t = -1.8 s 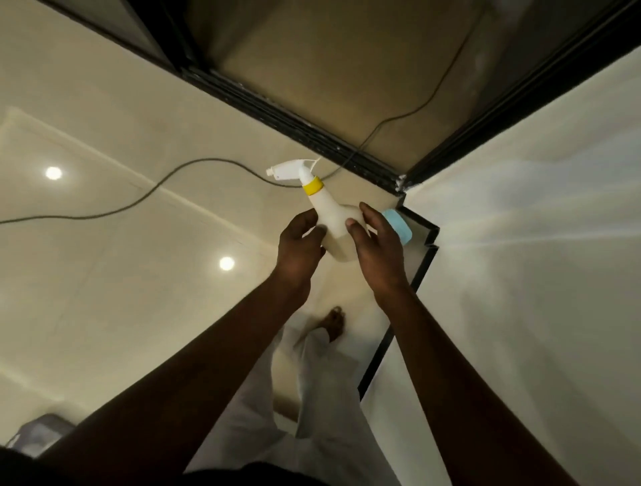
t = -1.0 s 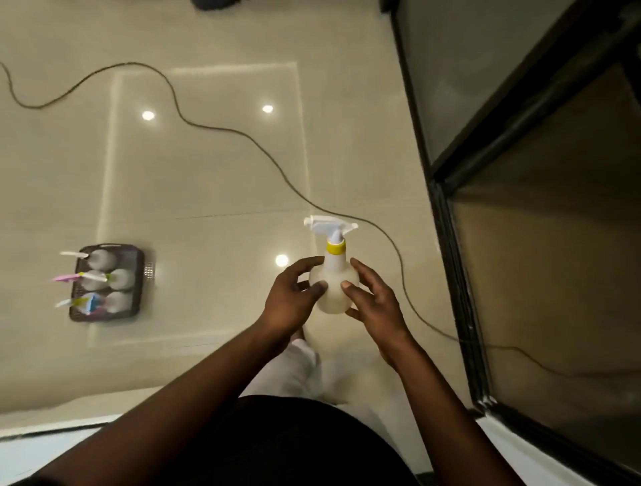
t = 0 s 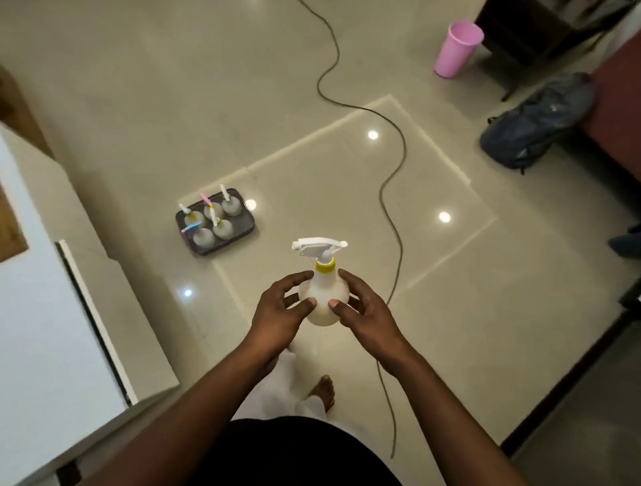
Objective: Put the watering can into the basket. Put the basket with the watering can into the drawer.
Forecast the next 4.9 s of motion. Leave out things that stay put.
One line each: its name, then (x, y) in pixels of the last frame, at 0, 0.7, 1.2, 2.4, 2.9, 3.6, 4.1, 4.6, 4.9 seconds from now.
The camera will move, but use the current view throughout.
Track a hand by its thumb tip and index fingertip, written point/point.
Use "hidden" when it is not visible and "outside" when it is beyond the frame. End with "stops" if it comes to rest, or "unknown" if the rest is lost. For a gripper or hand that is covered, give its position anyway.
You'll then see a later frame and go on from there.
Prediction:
white spray bottle with yellow collar: (324, 286) (242, 179) (217, 152) (238, 216) (238, 218) (238, 217) (238, 217) (209, 194) (168, 178)
gray perforated basket of spray bottles: (215, 221) (215, 221) (215, 221) (215, 221) (215, 221) (215, 221) (216, 220) (181, 207) (131, 201)
left hand: (313, 301)/(314, 275) (224, 187)/(216, 173) (210, 157)/(200, 147) (236, 221)/(235, 219) (238, 222)/(237, 221) (176, 233)/(172, 235) (184, 233)/(184, 233) (136, 225)/(137, 219) (72, 229)/(70, 220)
right hand: (334, 302)/(340, 271) (248, 187)/(248, 162) (228, 158)/(221, 140) (245, 218)/(239, 210) (246, 219)/(239, 212) (244, 198)/(247, 198) (243, 203)/(242, 202) (214, 174)/(211, 174) (167, 151)/(165, 153)

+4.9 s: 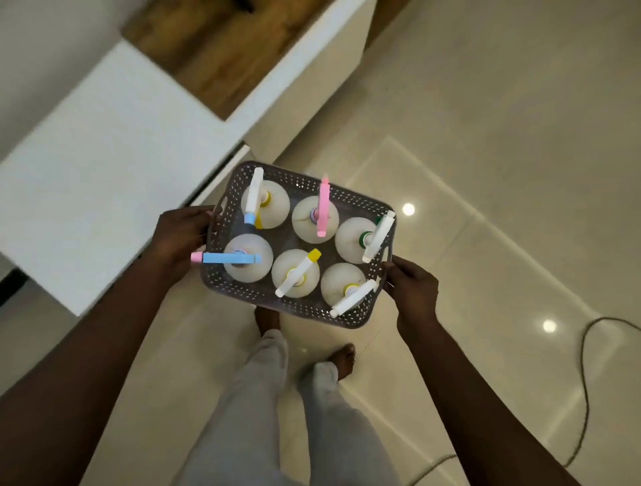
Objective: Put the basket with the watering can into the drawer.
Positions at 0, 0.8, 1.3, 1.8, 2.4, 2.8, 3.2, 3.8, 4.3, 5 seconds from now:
white spray bottle with yellow collar: (346, 288) (190, 189) (151, 138) (153, 143) stops
gray perforated basket of spray bottles: (298, 246) (118, 198) (95, 163) (104, 164) (107, 165) stops
white drawer: (218, 182) (218, 182) (218, 182) (218, 182) (218, 182) (218, 182) (218, 182) (180, 232) (192, 242) (216, 262)
left hand: (217, 220)/(226, 215) outside outside (31, 216)/(31, 200) (44, 217)/(43, 203) (31, 229)/(32, 228) (84, 315)/(79, 325) (89, 309)/(96, 310) (119, 334)/(117, 337) (170, 375)/(165, 380)
right hand: (388, 269)/(386, 261) (197, 126)/(182, 115) (142, 86)/(135, 83) (146, 104)/(138, 101) (147, 112)/(128, 105) (160, 113)/(165, 103) (239, 153)/(254, 144) (241, 157)/(245, 155) (260, 202)/(276, 190) (310, 214)/(311, 203)

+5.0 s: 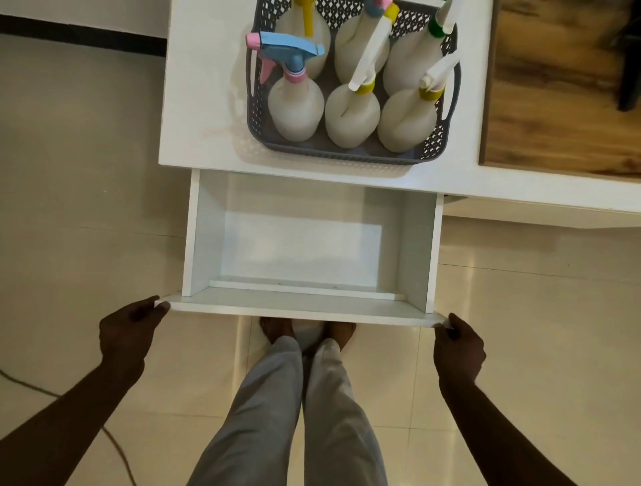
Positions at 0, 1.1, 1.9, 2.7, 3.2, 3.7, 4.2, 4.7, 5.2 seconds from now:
white spray bottle with yellow collar: (413, 113) (412, 112) (389, 292) (357, 282) (349, 271) (350, 268) (350, 268) (350, 268) (355, 215)
gray perforated basket of spray bottles: (353, 82) (352, 81) (321, 254) (316, 254) (313, 248) (315, 244) (315, 244) (315, 244) (318, 203)
white drawer: (311, 251) (311, 265) (311, 265) (311, 265) (311, 265) (311, 265) (311, 265) (313, 257) (315, 234)
left hand: (168, 306)/(157, 299) (254, 70)/(254, 63) (202, 247)/(207, 231) (247, 250)/(248, 242) (250, 254)/(251, 246) (245, 248)/(248, 242) (173, 324)/(158, 314) (173, 322)/(156, 311) (174, 259)/(162, 249)
right hand: (441, 326)/(449, 315) (454, 96)/(453, 88) (440, 264)/(435, 250) (384, 265)/(382, 254) (373, 261)/(372, 249) (375, 268)/(378, 252) (439, 343)/(451, 329) (435, 336)/(446, 330) (441, 280)/(449, 274)

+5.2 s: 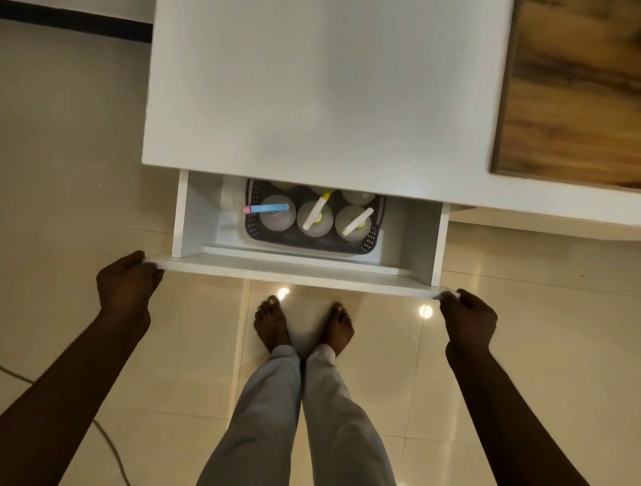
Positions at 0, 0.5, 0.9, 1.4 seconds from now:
gray perforated basket of spray bottles: (314, 208) (315, 195) hidden hidden
white drawer: (309, 243) (311, 208) (314, 198) (315, 200)
left hand: (157, 265)/(146, 253) (163, 210)/(155, 205) (191, 187)/(186, 175) (198, 179)/(200, 170)
right hand: (443, 296)/(452, 290) (441, 243)/(445, 243) (440, 214)/(440, 207) (427, 214)/(432, 206)

